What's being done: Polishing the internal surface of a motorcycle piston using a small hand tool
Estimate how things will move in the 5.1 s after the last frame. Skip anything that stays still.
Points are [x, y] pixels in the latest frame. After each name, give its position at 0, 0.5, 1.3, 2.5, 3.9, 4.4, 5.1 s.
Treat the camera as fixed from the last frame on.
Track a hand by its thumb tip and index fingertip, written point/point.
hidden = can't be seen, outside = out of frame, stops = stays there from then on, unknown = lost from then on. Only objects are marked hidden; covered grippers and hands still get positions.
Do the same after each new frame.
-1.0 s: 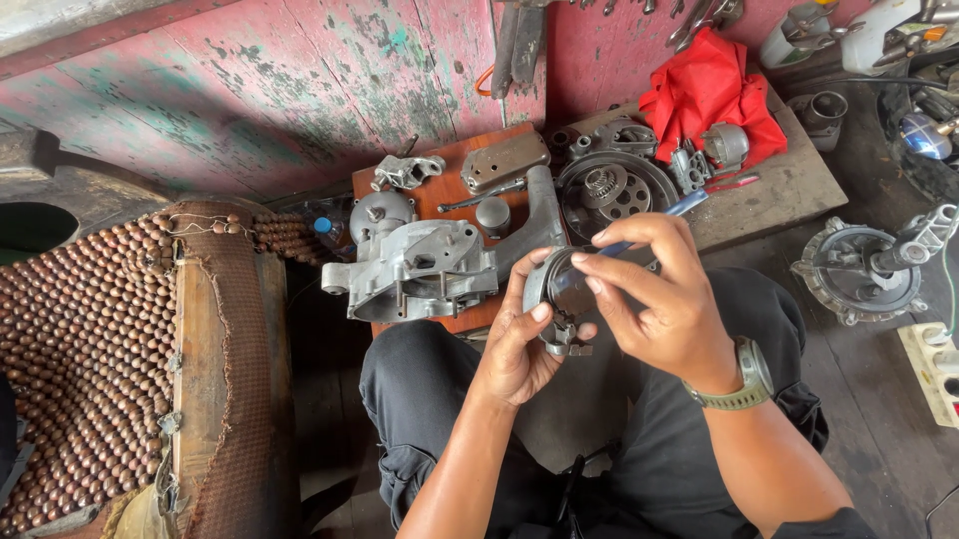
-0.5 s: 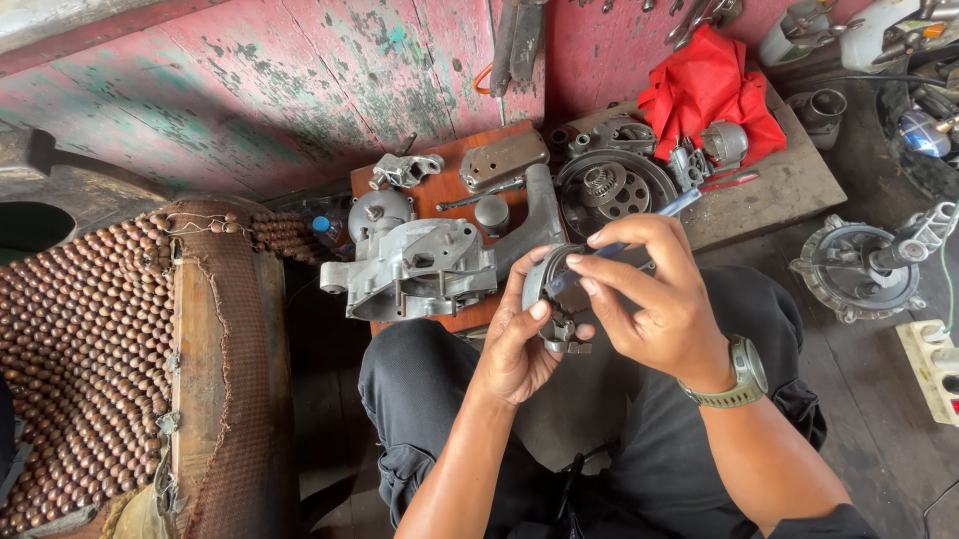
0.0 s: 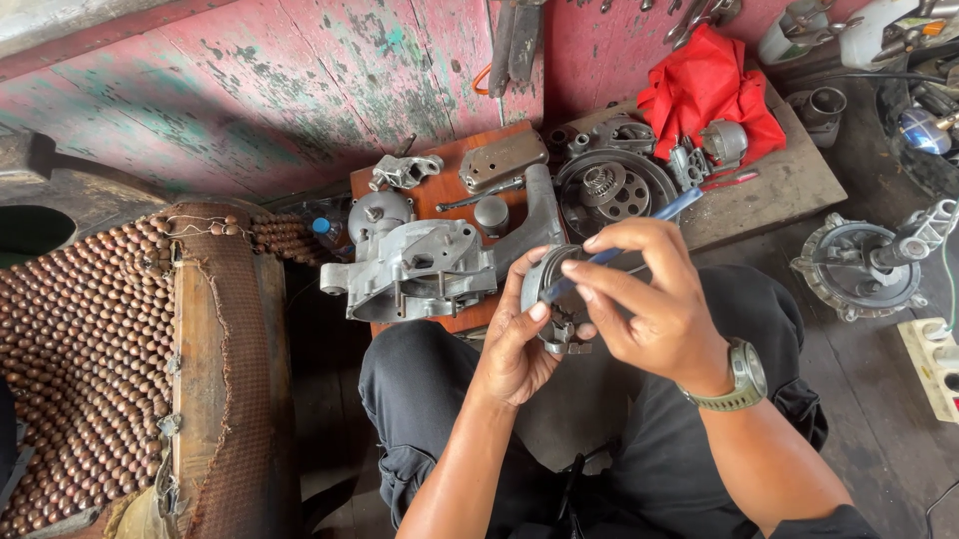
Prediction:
silver motorcycle piston: [553, 283] [552, 283] [552, 281] [553, 286] [548, 277] [545, 280] [532, 279]
slim blue hand tool: [620, 247] [613, 252] [612, 252] [621, 244] [609, 245] [604, 246] [600, 248]
left hand: [543, 307]/[548, 248] [544, 304]/[547, 247] [543, 306]/[545, 246] [540, 309]/[544, 248] [526, 302]/[530, 243] [520, 299]/[532, 247] [543, 299]/[510, 235]
right hand: [589, 276]/[568, 273] [584, 280]/[560, 275] [584, 278]/[562, 275] [591, 273]/[567, 269] [578, 276]/[561, 271] [597, 258]/[585, 237] [590, 258]/[584, 232]

